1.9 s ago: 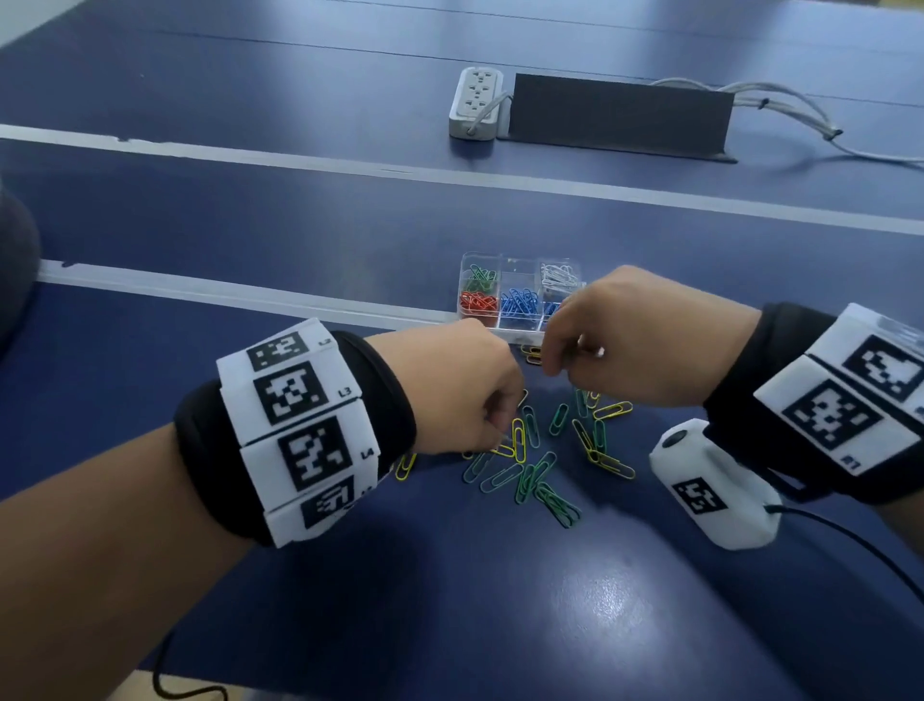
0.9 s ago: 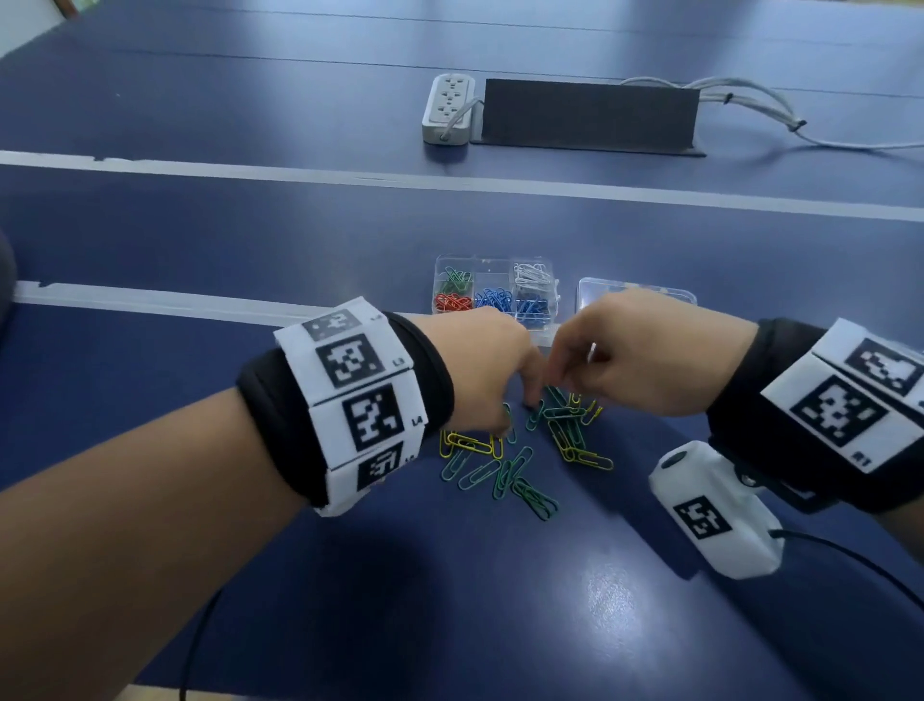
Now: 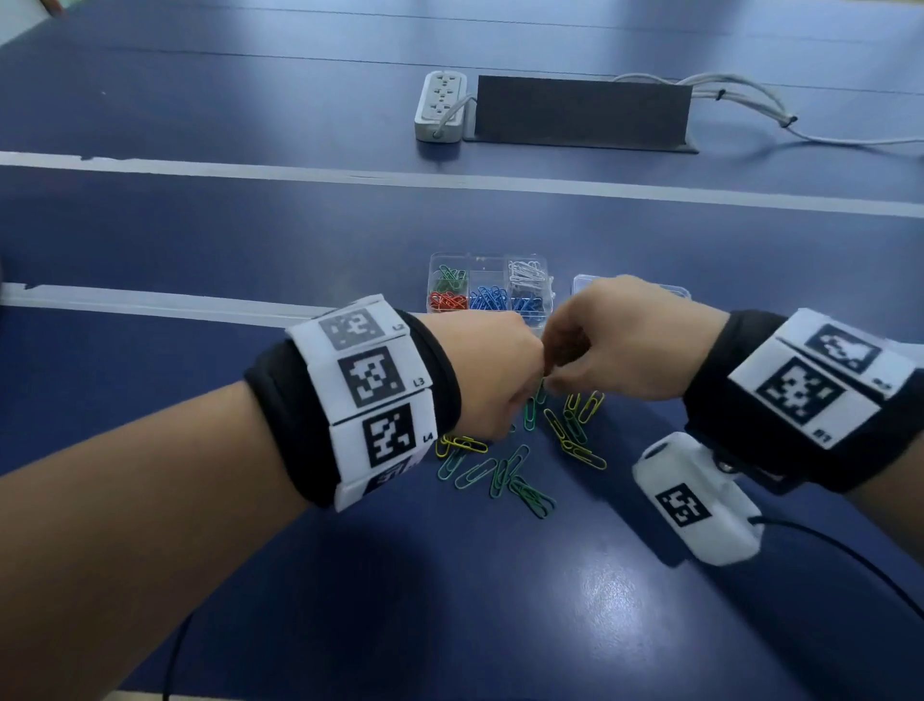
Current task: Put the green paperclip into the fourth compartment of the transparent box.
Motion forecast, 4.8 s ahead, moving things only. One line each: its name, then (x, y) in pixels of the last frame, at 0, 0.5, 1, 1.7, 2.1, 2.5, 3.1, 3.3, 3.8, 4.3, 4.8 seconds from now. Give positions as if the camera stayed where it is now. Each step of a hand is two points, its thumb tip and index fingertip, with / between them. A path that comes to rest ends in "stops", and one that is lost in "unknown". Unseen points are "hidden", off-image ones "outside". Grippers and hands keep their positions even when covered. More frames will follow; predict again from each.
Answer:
green paperclip: (475, 474) (475, 474) (475, 474) (475, 474) (475, 474) (475, 474) (475, 474) (475, 474) (475, 474) (475, 474) (473, 447)
bunch of green paperclips: (524, 489) (524, 489) (524, 489) (524, 489) (524, 489) (524, 489) (524, 489) (524, 489) (524, 489) (513, 483) (501, 477)
left hand: (520, 406)/(515, 411) (487, 361)/(481, 368) (450, 251)/(463, 236) (426, 227)/(457, 226) (434, 248)/(449, 219) (492, 326)/(489, 311) (551, 411)/(567, 393) (540, 404)/(542, 410) (498, 388)/(532, 387) (492, 490)/(457, 448) (464, 431)/(463, 429)
right hand: (542, 378)/(533, 375) (548, 390)/(547, 395) (541, 384)/(515, 381) (446, 224)/(436, 238) (456, 232)/(426, 238) (505, 334)/(476, 342) (578, 432)/(555, 417) (575, 425)/(540, 405) (551, 448)/(524, 468) (515, 492)/(499, 492) (511, 465)/(480, 475)

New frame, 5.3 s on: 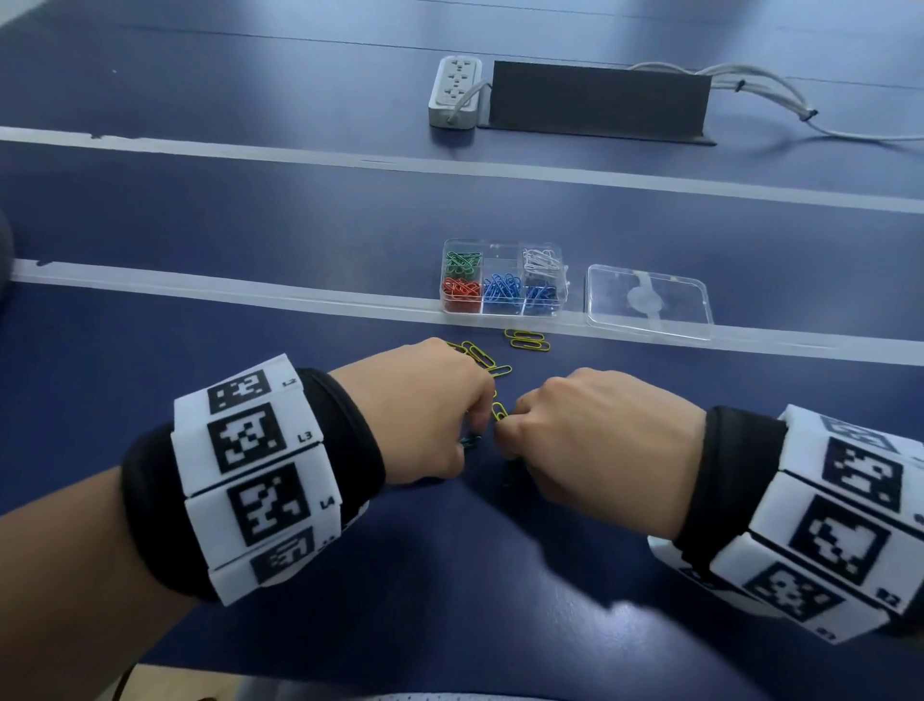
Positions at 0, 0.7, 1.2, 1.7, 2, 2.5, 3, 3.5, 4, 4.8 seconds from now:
green paperclip: hidden (524, 459) (524, 459) (524, 459) (524, 459) (524, 459) (524, 459) (524, 459) (534, 458) (468, 250)
green paperclip: hidden (554, 452) (554, 452) (554, 452) (554, 452) (554, 452) (555, 456) (555, 460) (556, 464) (481, 250)
green paperclip: (476, 420) (463, 401) (462, 234) hidden hidden hidden hidden hidden hidden hidden
green paperclip: (469, 441) (465, 314) (462, 234) hidden hidden hidden hidden hidden hidden hidden
bunch of green paperclips: (512, 406) (511, 331) (467, 235) hidden hidden hidden hidden hidden hidden hidden
left hand: (465, 436)/(488, 433) (461, 416)/(482, 415) (451, 241)/(464, 237) (458, 215)/(478, 225) (456, 233)/(470, 226) (460, 244)/(461, 245) (474, 233)/(467, 242) (512, 415)/(479, 411) (524, 436)/(511, 433) (462, 236)/(471, 242)
right hand: (524, 446)/(514, 450) (522, 333)/(497, 332) (467, 231)/(452, 219) (501, 215)/(464, 215) (505, 224)/(468, 231) (536, 297)/(501, 300) (537, 440)/(529, 431) (541, 449)/(555, 444) (561, 461)/(607, 451) (493, 233)/(475, 247)

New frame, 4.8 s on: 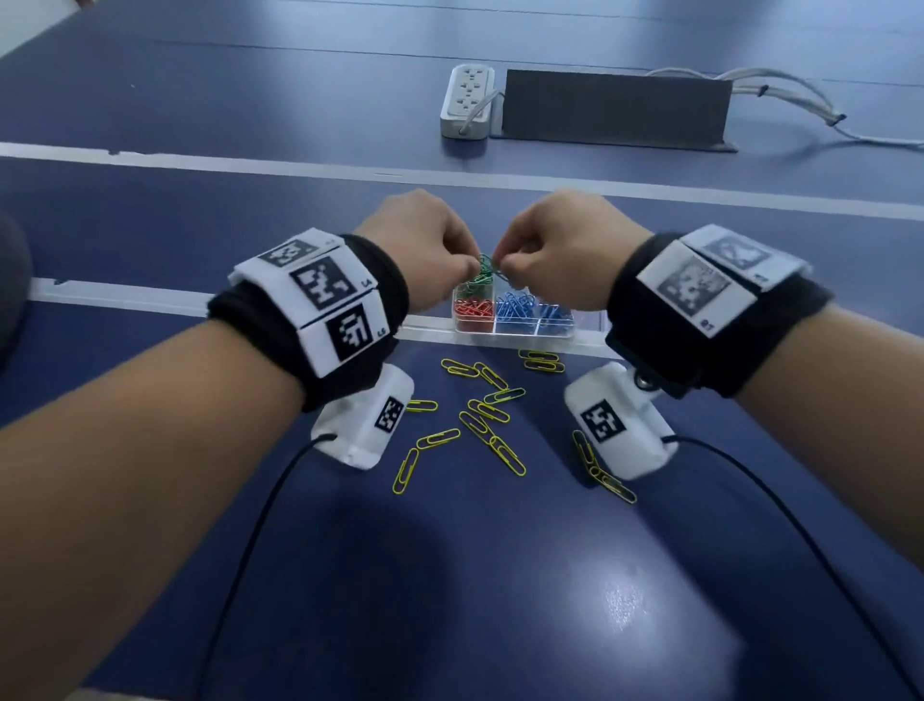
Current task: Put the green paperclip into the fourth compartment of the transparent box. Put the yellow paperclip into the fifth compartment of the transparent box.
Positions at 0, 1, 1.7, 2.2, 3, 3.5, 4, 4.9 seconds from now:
left hand: (475, 255)/(484, 261) (461, 365)/(467, 352) (448, 363)/(438, 365) (372, 377)/(368, 383) (388, 365)/(404, 381) (434, 411)/(415, 376) (425, 394)/(431, 388) (527, 236)/(539, 203)
right hand: (506, 253)/(488, 266) (545, 350)/(528, 359) (537, 352)/(508, 359) (529, 374)/(510, 386) (473, 365)/(449, 371) (476, 359)/(453, 370) (507, 385)/(486, 399) (540, 245)/(530, 249)

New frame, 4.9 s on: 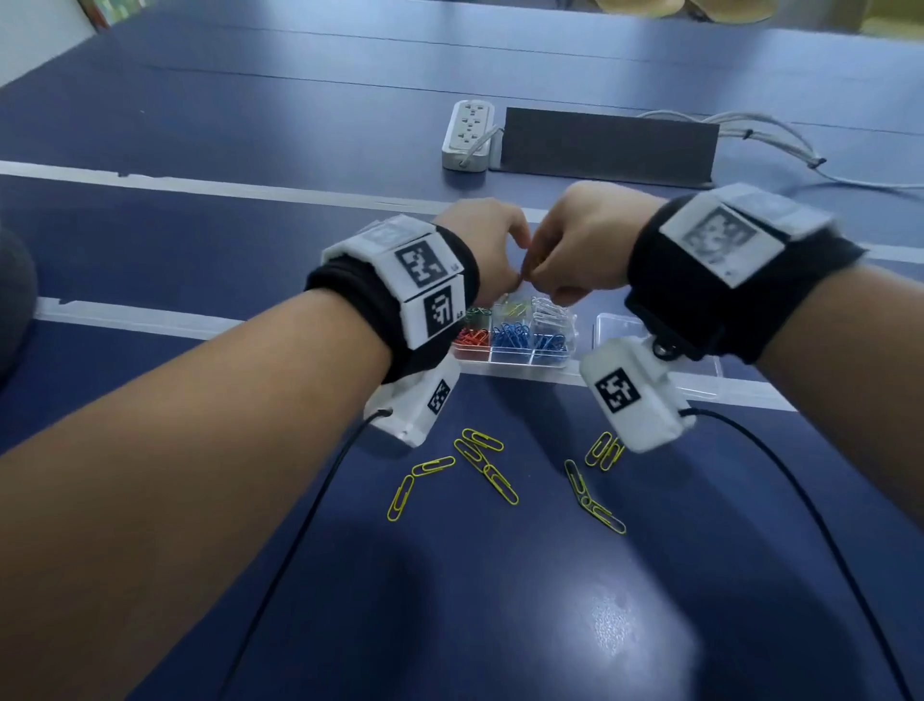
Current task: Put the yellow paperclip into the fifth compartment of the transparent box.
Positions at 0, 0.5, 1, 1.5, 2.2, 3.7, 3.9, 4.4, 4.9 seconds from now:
left hand: (523, 270)/(534, 238) (469, 321)/(475, 324) (458, 465)/(436, 444) (447, 432)/(428, 443) (482, 443)/(483, 424) (497, 284)/(515, 277) (513, 276)/(527, 266) (486, 256)/(515, 242) (440, 441)/(408, 437)
right hand: (534, 279)/(525, 282) (531, 289)/(501, 288) (473, 419)/(469, 433) (487, 440)/(475, 446) (529, 454)/(509, 465) (563, 323)/(543, 327) (540, 292)/(521, 289) (527, 280)/(511, 271) (547, 503)/(531, 462)

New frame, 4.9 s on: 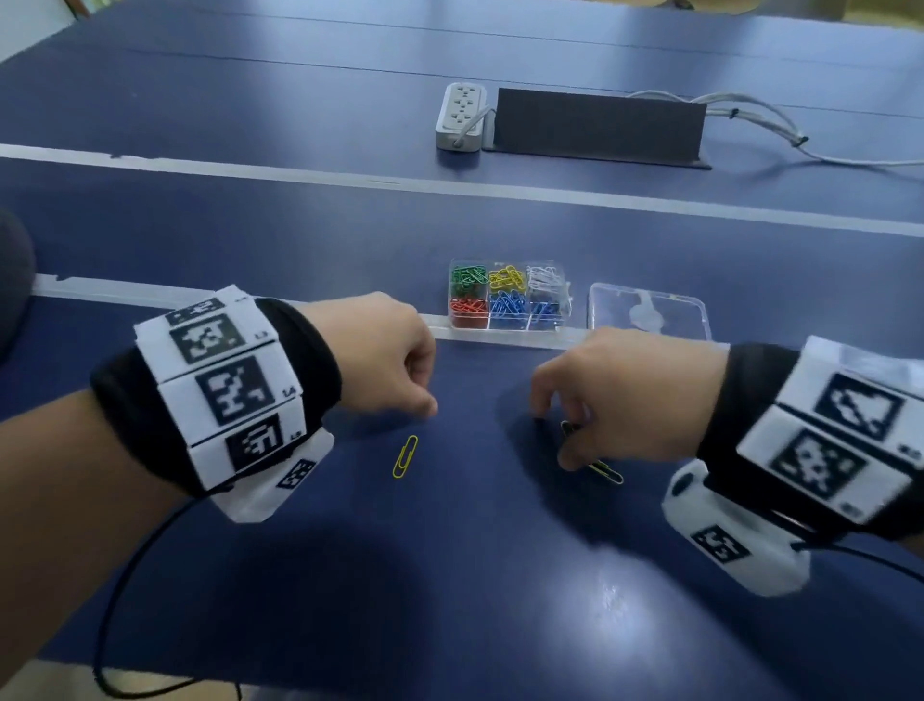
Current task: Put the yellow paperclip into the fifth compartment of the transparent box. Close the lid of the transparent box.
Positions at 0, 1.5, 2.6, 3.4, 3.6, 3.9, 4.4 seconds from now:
transparent box lid: (648, 315) (648, 315) (648, 315) (496, 272) stops
yellow paperclip: (406, 455) (487, 213) hidden hidden hidden hidden hidden
yellow paperclip: (605, 471) (509, 258) hidden hidden hidden hidden hidden
yellow paperclip: (569, 432) (509, 262) hidden hidden hidden hidden hidden
left hand: (443, 400)/(412, 395) (505, 242)/(516, 229) (464, 335)/(469, 244) (463, 330)/(457, 258) stops
right hand: (548, 455)/(532, 419) (519, 232)/(497, 237) (638, 378)/(614, 276) (514, 317)/(493, 249) stops

